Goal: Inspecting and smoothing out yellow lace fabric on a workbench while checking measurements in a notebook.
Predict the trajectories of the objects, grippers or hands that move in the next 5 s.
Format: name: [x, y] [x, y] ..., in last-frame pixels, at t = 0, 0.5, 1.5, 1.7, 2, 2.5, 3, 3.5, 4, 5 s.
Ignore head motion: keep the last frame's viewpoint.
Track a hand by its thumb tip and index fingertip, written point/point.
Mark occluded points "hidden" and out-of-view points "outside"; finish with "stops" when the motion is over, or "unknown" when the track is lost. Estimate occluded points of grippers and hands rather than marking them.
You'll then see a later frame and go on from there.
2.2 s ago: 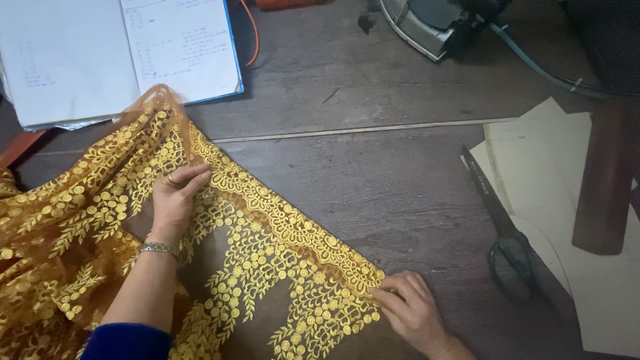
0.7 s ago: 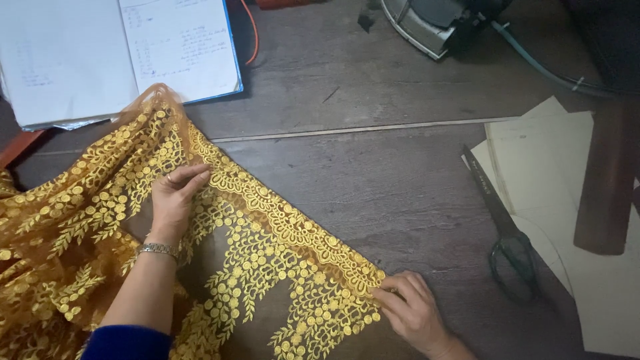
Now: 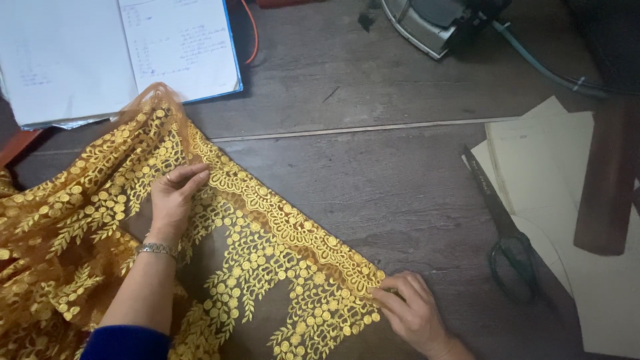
yellow embroidered lace fabric: [125, 235] [127, 234] [115, 236] [106, 243] [152, 271] [162, 241] [192, 239] [156, 299] [135, 322] [187, 226]
left hand: [208, 176]/[205, 167] [210, 177]/[208, 170] [200, 183]/[216, 169] [206, 184]/[210, 169] [201, 186]/[198, 179] [231, 144]/[226, 147] [239, 159]/[246, 126] outside/[287, 344] outside [83, 142]/[79, 143]
right hand: [374, 297]/[374, 290] [375, 295]/[374, 290] [381, 291]/[375, 284] [399, 285]/[388, 268] [404, 276]/[399, 267] [396, 277]/[415, 264] [411, 280]/[408, 281] [419, 293]/[416, 288] [448, 231]/[460, 207] [414, 211]/[413, 204]

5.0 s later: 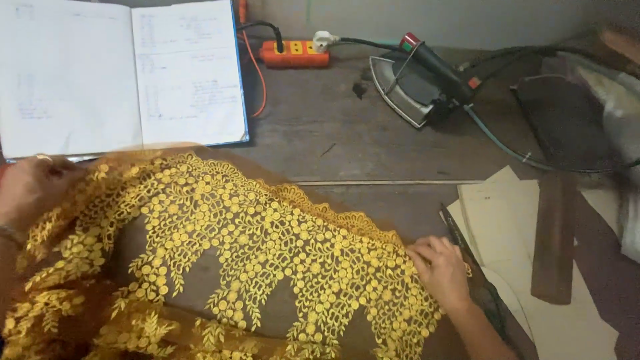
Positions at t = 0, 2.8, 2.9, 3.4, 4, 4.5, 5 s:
yellow embroidered lace fabric: [195, 265] [141, 204] [151, 190] [157, 199] [138, 232] [150, 230] [154, 230]
left hand: [89, 174]/[83, 173] outside [37, 259]/[21, 232] [17, 230]/outside outside outside outside
right hand: [409, 255]/[408, 249] [361, 227]/[359, 225] [355, 179]/[353, 167] [352, 154]/[357, 154] [405, 294]/[403, 265] [440, 282]/[443, 267] [435, 281]/[440, 282]

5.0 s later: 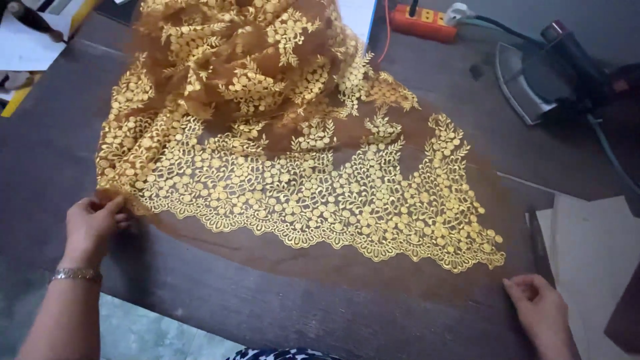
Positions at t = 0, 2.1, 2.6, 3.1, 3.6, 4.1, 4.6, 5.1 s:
yellow embroidered lace fabric: [270, 135] [278, 140] [281, 145] [286, 144] [273, 146] [266, 150] [271, 147] [261, 147]
left hand: [120, 198]/[109, 209] [184, 211]/[188, 188] [274, 246]/[280, 233] [273, 248]/[280, 236] [290, 247]/[295, 232] [237, 253]/[244, 234] [268, 251]/[274, 244] [268, 256]/[271, 247]
right hand: [506, 284]/[512, 287] [489, 265]/[497, 267] [476, 267]/[482, 266] [496, 272]/[500, 271] [454, 282]/[452, 266] [437, 280]/[434, 265] [435, 280]/[434, 269] [436, 276]/[430, 268]

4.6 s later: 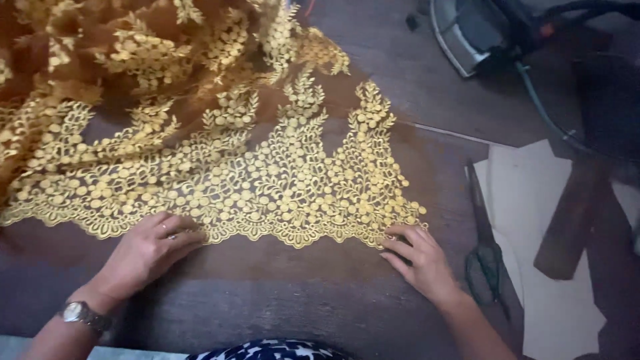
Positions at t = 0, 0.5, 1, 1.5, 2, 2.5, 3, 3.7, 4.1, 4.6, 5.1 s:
yellow embroidered lace fabric: [195, 125] [182, 126] [181, 116] [186, 125] [180, 121] [178, 117] [178, 115] [156, 82] [155, 80] [158, 91] [154, 96]
left hand: [199, 246]/[206, 237] [199, 252]/[202, 241] [180, 227]/[185, 217] [181, 269]/[198, 249] [160, 265]/[160, 264] [198, 230]/[189, 240] [182, 221]/[192, 212] [157, 153]/[188, 137] [143, 159]/[173, 140] [148, 165]/[185, 147] [152, 166]/[182, 146]
right hand: [384, 254]/[382, 243] [384, 249]/[378, 242] [401, 228]/[395, 220] [395, 260]/[388, 242] [437, 252]/[436, 253] [389, 240]/[391, 240] [401, 228]/[392, 226] [425, 198]/[408, 170] [421, 198]/[397, 173] [416, 204]/[401, 178] [414, 205]/[402, 176]

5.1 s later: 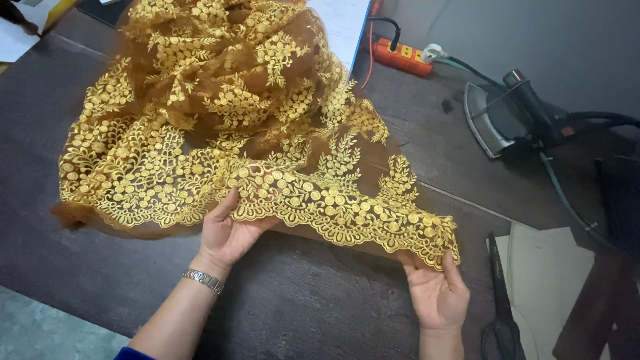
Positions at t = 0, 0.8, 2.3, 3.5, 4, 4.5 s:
yellow embroidered lace fabric: [240, 135] [240, 133] [241, 136] [246, 136] [247, 138] [254, 145]
left hand: [234, 190]/[259, 178] [235, 192]/[261, 182] [235, 202]/[251, 195] [240, 208]/[255, 195] [234, 209]/[246, 194] [196, 216]/[198, 220]
right hand: [448, 251]/[437, 227] [449, 253]/[439, 228] [441, 256]/[424, 237] [444, 258]/[431, 237] [451, 260]/[438, 239] [461, 265]/[451, 247]

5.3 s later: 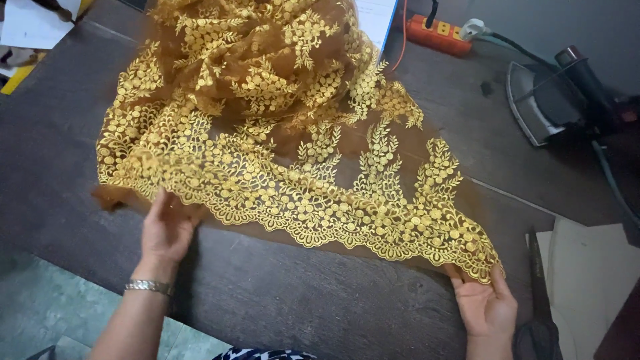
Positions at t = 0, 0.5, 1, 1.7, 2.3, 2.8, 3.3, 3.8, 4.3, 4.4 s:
left hand: [166, 188]/[175, 182] [162, 202]/[142, 220] [216, 233]/[217, 226] [190, 165]/[185, 163] [211, 223]/[218, 212] [202, 205]/[207, 200] [174, 173]/[180, 168] [194, 232]/[202, 223] [190, 223]/[191, 214] [217, 221]/[223, 198]
right hand: [495, 263]/[483, 243] [492, 263]/[479, 243] [494, 261]/[480, 241] [529, 249]/[514, 227] [480, 260]/[475, 251] [481, 260]/[475, 246] [504, 252]/[498, 236] [477, 269]/[478, 268] [518, 279]/[513, 288] [487, 267]/[491, 265]

